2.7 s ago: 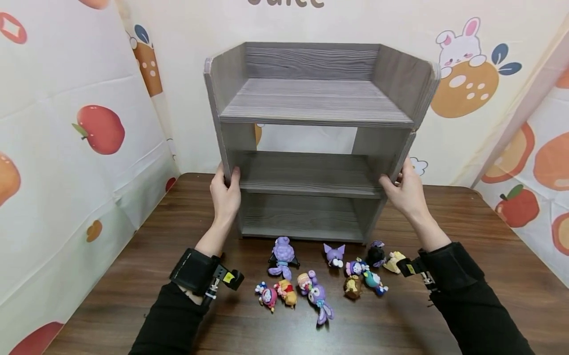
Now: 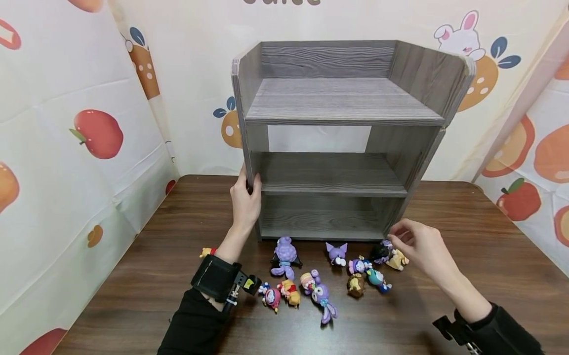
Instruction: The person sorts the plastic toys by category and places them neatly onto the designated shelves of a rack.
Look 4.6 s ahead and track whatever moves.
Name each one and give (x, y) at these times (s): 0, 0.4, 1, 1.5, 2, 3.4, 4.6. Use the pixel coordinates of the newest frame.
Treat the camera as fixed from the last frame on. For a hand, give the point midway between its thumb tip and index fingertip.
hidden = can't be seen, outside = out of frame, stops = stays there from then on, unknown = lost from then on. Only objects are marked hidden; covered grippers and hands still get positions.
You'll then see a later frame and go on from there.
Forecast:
black Kuromi figure with striped bow: (381, 252) (383, 252) (377, 255) (372, 255) (378, 252) (399, 209) (416, 99)
right hand: (393, 238) (379, 251) (379, 256) (381, 252) (381, 251) (400, 206) (425, 93)

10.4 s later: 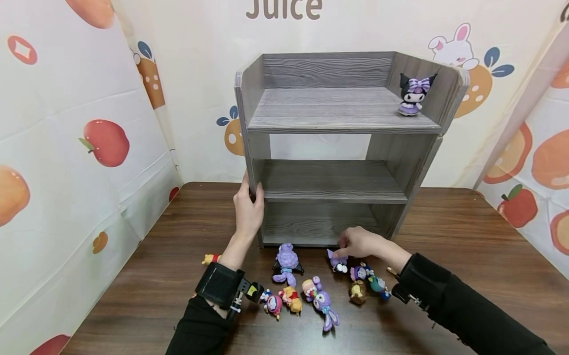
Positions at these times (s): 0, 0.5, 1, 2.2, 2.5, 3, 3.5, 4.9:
right hand: (340, 257) (337, 260) (333, 259) (333, 267) (332, 252) (336, 263) (333, 268) (329, 270)

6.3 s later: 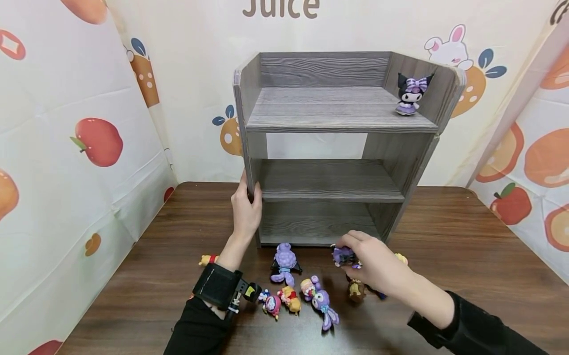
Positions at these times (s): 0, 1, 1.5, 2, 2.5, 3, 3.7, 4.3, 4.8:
purple Kuromi figure with dark bow: (345, 256) (372, 211) (384, 166) (388, 117) (380, 103) (374, 99) stops
right hand: (341, 260) (366, 217) (384, 172) (388, 120) (379, 104) (374, 99) (369, 95) (368, 92) (365, 88)

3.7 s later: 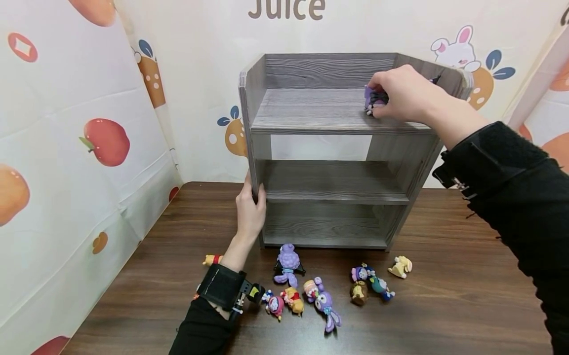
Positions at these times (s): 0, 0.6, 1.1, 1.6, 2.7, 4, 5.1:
purple long-eared rabbit figure: (324, 302) (324, 302) (324, 302) (324, 302) (324, 302) (322, 300) (337, 288)
right hand: (375, 97) (373, 94) (370, 90) (369, 149) (332, 278) (323, 300) (342, 290)

